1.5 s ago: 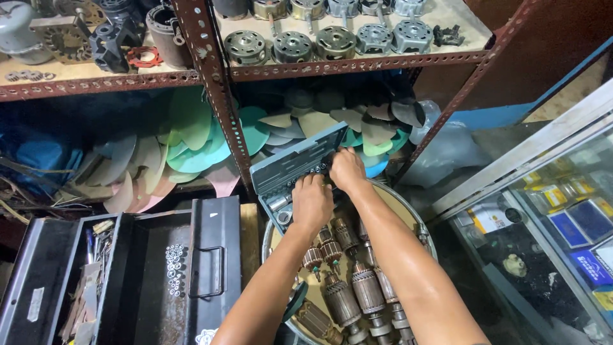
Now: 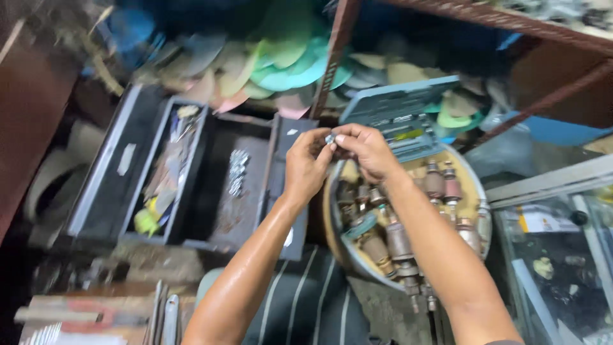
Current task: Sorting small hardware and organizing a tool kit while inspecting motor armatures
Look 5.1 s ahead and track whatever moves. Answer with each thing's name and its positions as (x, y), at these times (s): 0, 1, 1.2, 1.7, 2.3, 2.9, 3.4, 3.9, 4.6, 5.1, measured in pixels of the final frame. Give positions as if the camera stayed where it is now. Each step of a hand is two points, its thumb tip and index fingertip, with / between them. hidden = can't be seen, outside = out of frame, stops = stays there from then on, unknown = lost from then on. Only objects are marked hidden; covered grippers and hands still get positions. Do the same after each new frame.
small chrome socket: (330, 140) hidden hidden (233, 184) (234, 192) (234, 192) (234, 192) (234, 192) (234, 192) hidden
small chrome socket: hidden hidden hidden hidden hidden hidden hidden hidden (420, 125) (331, 149)
left hand: (334, 149)/(331, 134) (234, 185)/(233, 178) (232, 187)/(233, 182) (214, 178)/(231, 190) (225, 180)/(234, 186) (260, 161)/(263, 155) (374, 154)/(371, 147) (412, 149)/(410, 140) (403, 146)/(404, 132) (332, 155)/(330, 145)
right hand: (339, 140)/(333, 134) (255, 175)/(262, 167) (259, 185)/(265, 178) (251, 189)/(254, 187) (251, 186)/(252, 187) (268, 158)/(267, 154) (403, 137)/(403, 129) (428, 129)/(426, 127) (428, 128)/(425, 124) (337, 150)/(336, 146)

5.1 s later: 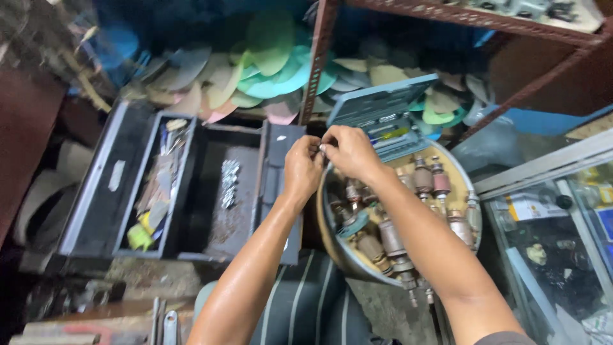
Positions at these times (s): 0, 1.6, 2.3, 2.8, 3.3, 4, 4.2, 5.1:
small chrome socket: (322, 149) (220, 196) hidden hidden hidden hidden hidden hidden
left hand: (323, 155)/(320, 145) (210, 210)/(210, 194) (226, 210)/(220, 200) (273, 214)/(262, 205) (346, 186)/(339, 171) (401, 142)/(397, 132) stops
right hand: (327, 149)/(326, 145) (211, 179)/(215, 171) unknown

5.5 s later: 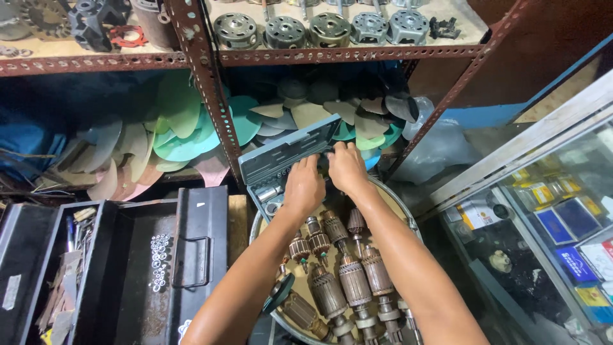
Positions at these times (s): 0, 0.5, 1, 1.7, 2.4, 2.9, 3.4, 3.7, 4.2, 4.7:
small chrome socket: hidden (270, 214) (152, 273) hidden hidden hidden hidden hidden hidden hidden
left hand: (319, 180)/(318, 159) (273, 225)/(268, 214) (157, 283)/(147, 278) (146, 285)/(145, 268) (147, 292)/(154, 281) (145, 294)/(155, 284) (151, 294)/(158, 283) (129, 296)/(125, 277) (165, 249)/(151, 234) (301, 185)/(301, 173)
right hand: (333, 156)/(337, 153) (271, 215)/(274, 211) (159, 279)/(160, 264) (147, 270)/(147, 266) (143, 273)/(151, 268) (151, 263)/(160, 262) (149, 270)/(159, 269) (144, 276)/(142, 268) (202, 215)/(201, 208) (318, 160)/(320, 153)

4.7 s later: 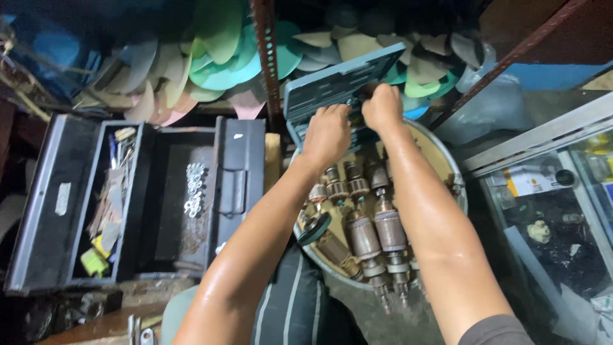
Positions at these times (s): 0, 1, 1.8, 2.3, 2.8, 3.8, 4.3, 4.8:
small chrome socket: hidden hidden (297, 147) (170, 212) hidden hidden hidden hidden
left hand: (346, 125)/(347, 113) (350, 110)/(350, 95) (299, 167)/(293, 142) (170, 223)/(145, 206) (188, 211)/(176, 197) (193, 206)/(187, 193) (187, 205)/(175, 191) (184, 214)/(178, 199)
right hand: (365, 103)/(366, 95) (353, 100)/(358, 95) (304, 158)/(305, 146) (178, 207)/(173, 204) (191, 183)/(191, 177) (215, 173)/(221, 166) (195, 174)/(197, 165) (192, 197)/(177, 191)

